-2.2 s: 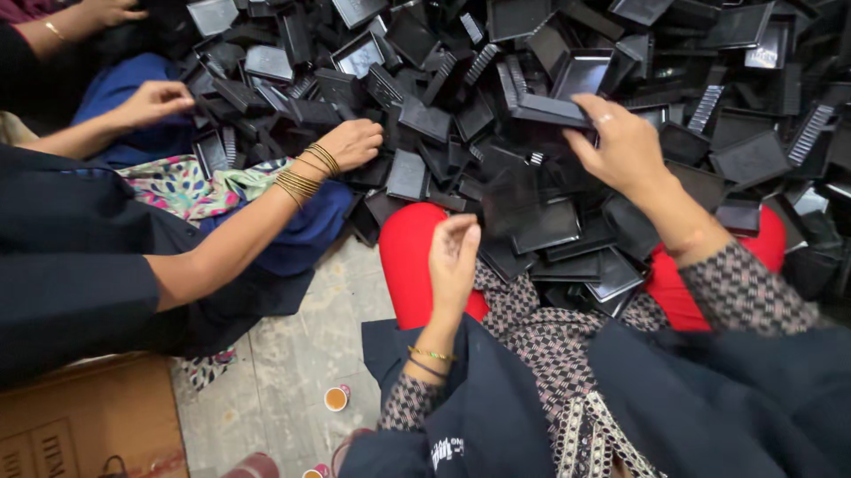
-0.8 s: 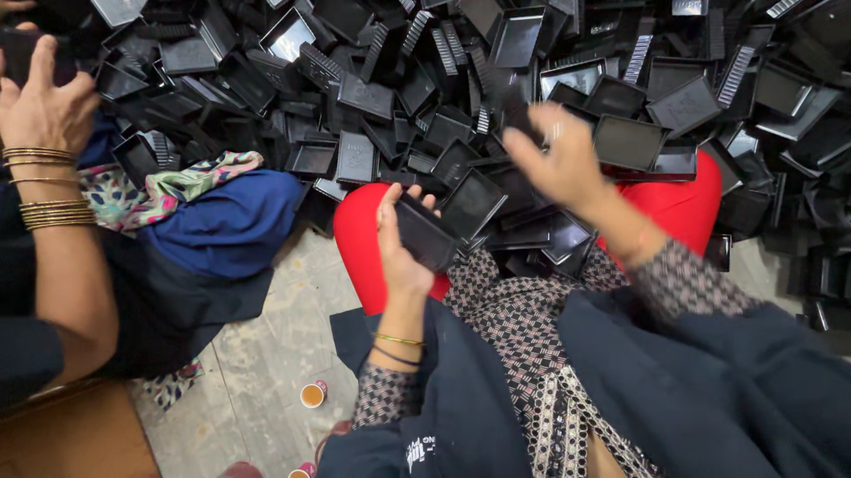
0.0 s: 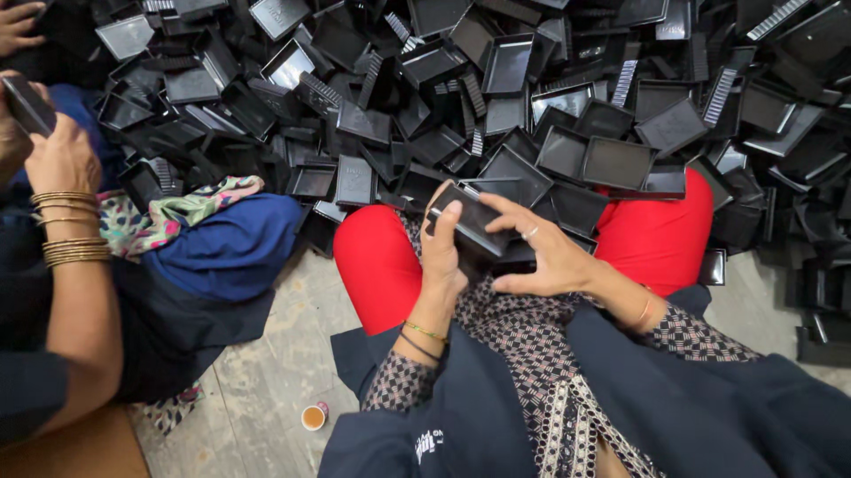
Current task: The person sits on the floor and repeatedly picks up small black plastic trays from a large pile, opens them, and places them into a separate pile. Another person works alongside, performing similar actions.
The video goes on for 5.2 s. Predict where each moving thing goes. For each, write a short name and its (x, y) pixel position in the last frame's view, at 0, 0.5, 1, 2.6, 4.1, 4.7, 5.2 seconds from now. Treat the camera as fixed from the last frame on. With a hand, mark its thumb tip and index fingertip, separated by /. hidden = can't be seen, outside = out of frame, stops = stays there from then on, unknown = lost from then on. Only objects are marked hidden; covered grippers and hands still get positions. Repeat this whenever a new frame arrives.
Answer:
black plastic tray: hidden hidden hidden hidden (422, 222) (450, 240) hidden
left hand: (454, 206)/(456, 184) (397, 213)/(430, 179) (413, 229)/(430, 193) (394, 230)/(385, 217) (396, 214)/(411, 179) (456, 234)/(437, 192) (397, 229)/(393, 218)
right hand: (493, 277)/(492, 229) (470, 264)/(469, 223) (467, 270)/(469, 229) (453, 102)/(462, 91) (465, 259)/(466, 208) (473, 252)/(460, 218) (500, 41)/(503, 29)

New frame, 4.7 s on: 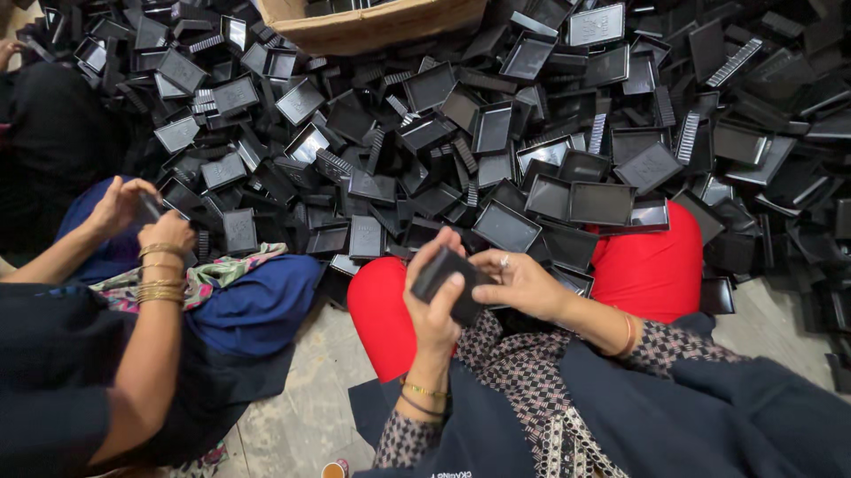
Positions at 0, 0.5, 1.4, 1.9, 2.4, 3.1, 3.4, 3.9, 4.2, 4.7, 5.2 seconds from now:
black plastic tray: hidden hidden (417, 315) (464, 283) (457, 287) hidden hidden hidden hidden hidden hidden
black plastic tray: hidden hidden hidden (473, 251) (459, 283) hidden hidden hidden hidden hidden hidden
black plastic tray: hidden hidden hidden hidden hidden hidden hidden (447, 284) (475, 312) (440, 287) (443, 287)
black plastic tray: hidden hidden hidden hidden hidden hidden hidden hidden (512, 214) (464, 263) (445, 284)
left hand: (455, 279)/(437, 242) (405, 278)/(401, 269) (406, 296)/(396, 284) (437, 242)/(449, 238) (390, 262)/(430, 250) (381, 264)/(393, 237) (419, 263)/(429, 253) (448, 268)/(429, 239) (323, 239)/(329, 207) (420, 256)/(426, 243) (392, 280)/(409, 250)
right hand: (475, 295)/(461, 264) (477, 112)/(479, 103) (433, 225)/(436, 215) (478, 288)/(481, 229) (471, 323)/(460, 276) (493, 88)/(494, 78) (509, 185)/(496, 178) (509, 229)/(505, 187) (498, 243)/(499, 197) (464, 303)/(468, 260) (456, 322)/(451, 280)

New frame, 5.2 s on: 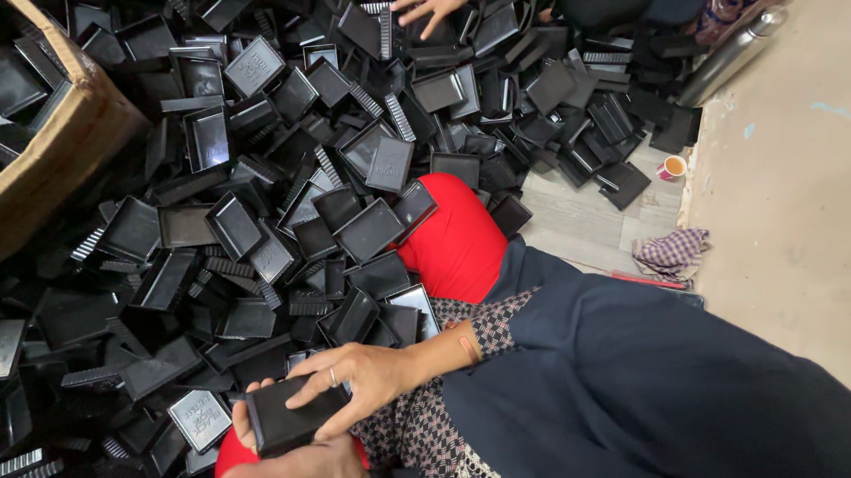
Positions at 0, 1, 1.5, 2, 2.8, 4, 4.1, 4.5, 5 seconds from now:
black plastic tray: (298, 416) (317, 378) hidden hidden hidden hidden hidden hidden hidden
black plastic tray: (298, 410) (315, 374) hidden hidden hidden hidden hidden hidden hidden
black plastic tray: hidden hidden (360, 240) (339, 265) (354, 423) (304, 410) (307, 412) (294, 425) hidden
black plastic tray: hidden hidden hidden hidden (288, 301) (311, 392) (314, 397) (300, 408) hidden
left hand: (236, 466)/(240, 407) (324, 382)/(301, 381) (318, 386)/(311, 380) (324, 370)/(295, 360) (295, 403)/(328, 372) (234, 436)/(257, 377) (231, 440)/(265, 381) (226, 441)/(265, 412) (229, 455)/(227, 424)
right hand: (333, 438)/(296, 407) (350, 369)/(328, 345) (220, 242)/(198, 220) (372, 236)/(368, 230) (315, 302)/(304, 290) (343, 413)/(307, 386) (348, 424)/(308, 399) (347, 406)/(308, 395) (167, 232)/(156, 223)

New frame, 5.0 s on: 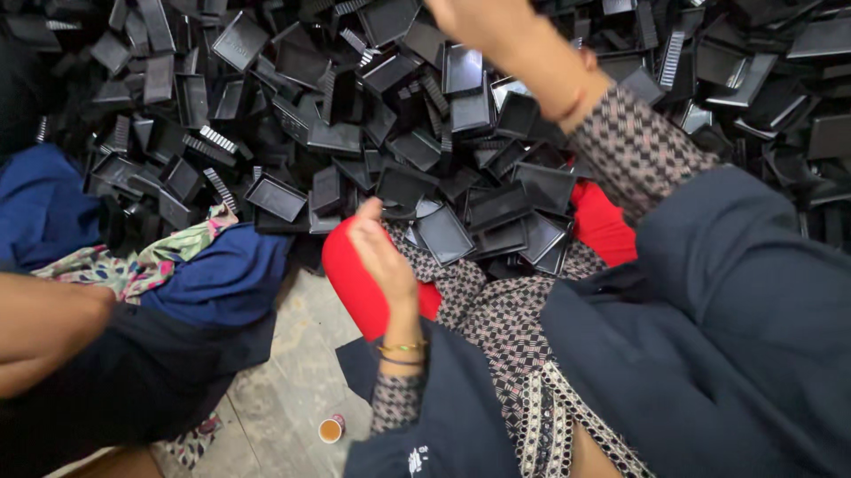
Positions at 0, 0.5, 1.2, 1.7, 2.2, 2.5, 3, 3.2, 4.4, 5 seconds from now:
black plastic tray: hidden (456, 156) (406, 250) (442, 255) (453, 246) (447, 255) hidden hidden hidden hidden
black plastic tray: hidden hidden (488, 200) (461, 243) (455, 241) (448, 251) hidden hidden hidden hidden
black plastic tray: hidden hidden hidden hidden hidden hidden hidden hidden (505, 182) (424, 272)
left hand: (363, 225)/(369, 206) (398, 237)/(427, 229) (350, 236)/(406, 205) (390, 236)/(429, 205) (391, 242)/(418, 203) (449, 242)/(421, 204) (316, 272)/(326, 262) (331, 220)/(374, 235) (88, 160)/(120, 179) (378, 256)/(423, 241)
right hand: (428, 29)/(424, 16) (473, 172)/(472, 153) (502, 217)/(491, 191) (473, 279)/(455, 216) (465, 273)/(457, 221) (471, 266)/(453, 225) (407, 140)/(386, 83) (443, 274)/(410, 231) (492, 192)/(482, 165) (472, 295)/(467, 290)

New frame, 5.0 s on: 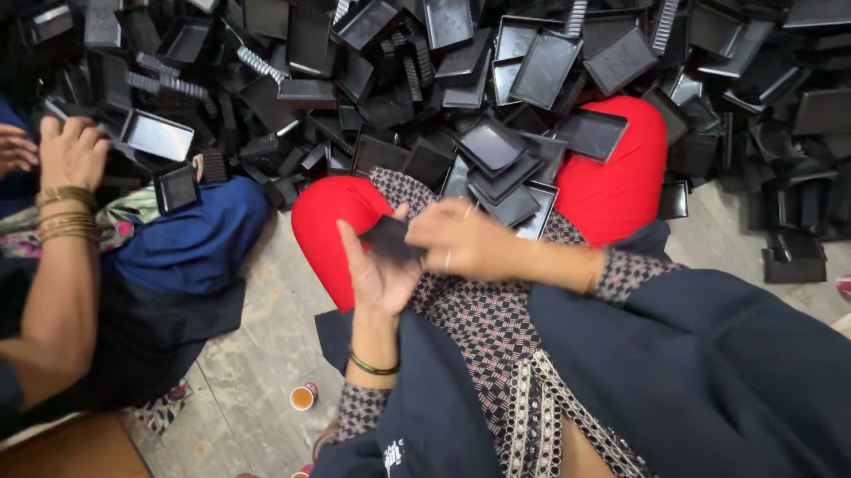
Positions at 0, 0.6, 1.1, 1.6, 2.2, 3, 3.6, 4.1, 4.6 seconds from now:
black plastic tray: (392, 239) (404, 257) (431, 214) (408, 203) hidden hidden hidden hidden hidden
black plastic tray: hidden hidden (426, 176) (410, 195) hidden hidden hidden hidden hidden
black plastic tray: hidden hidden hidden hidden hidden (391, 231) (410, 219) (400, 211) hidden
black plastic tray: hidden hidden hidden hidden hidden hidden (413, 163) (403, 205) hidden
left hand: (344, 221)/(392, 207) (380, 228)/(377, 223) (386, 167)/(416, 153) (337, 181)/(383, 157) (331, 197)/(353, 171) (370, 211)/(356, 193) (359, 175)/(388, 152) (325, 190)/(373, 176) (293, 210)/(303, 170)
right hand: (441, 263)/(435, 258) (469, 136)/(459, 133) (453, 220)/(448, 182) (443, 242)/(428, 193) unknown

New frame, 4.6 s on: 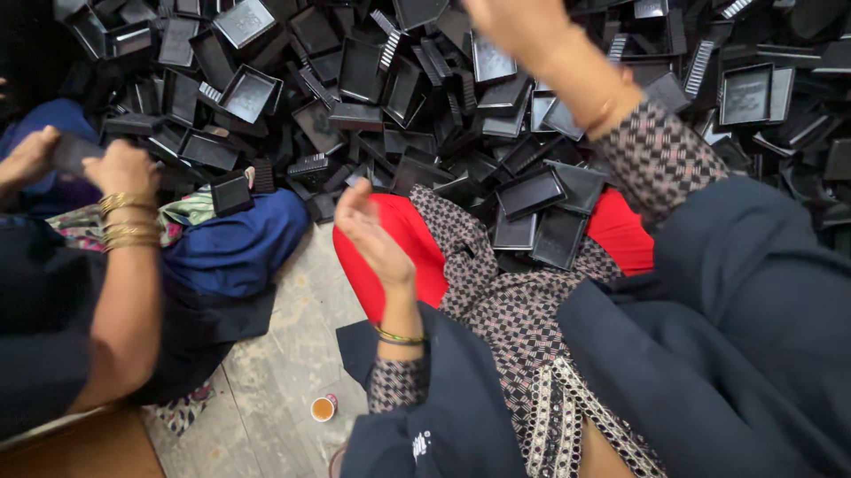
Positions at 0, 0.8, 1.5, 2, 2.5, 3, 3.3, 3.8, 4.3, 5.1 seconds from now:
black plastic tray: hidden (424, 246) (445, 217) (453, 216) hidden hidden hidden hidden hidden hidden
black plastic tray: hidden hidden (465, 182) (453, 211) hidden hidden hidden hidden hidden hidden
black plastic tray: hidden hidden hidden hidden hidden (450, 239) (427, 256) (468, 218) (604, 133) (462, 229)
black plastic tray: hidden hidden hidden hidden hidden (425, 175) (424, 173) (485, 151) (602, 128) (484, 225)
left hand: (345, 221)/(355, 186) (395, 218)/(397, 212) (400, 192)/(436, 166) (387, 192)/(424, 176) (360, 213)/(378, 186) (430, 216)/(428, 201) (405, 226)/(401, 215) (470, 179)/(466, 162) (411, 277)/(407, 280) (398, 204)/(445, 172)

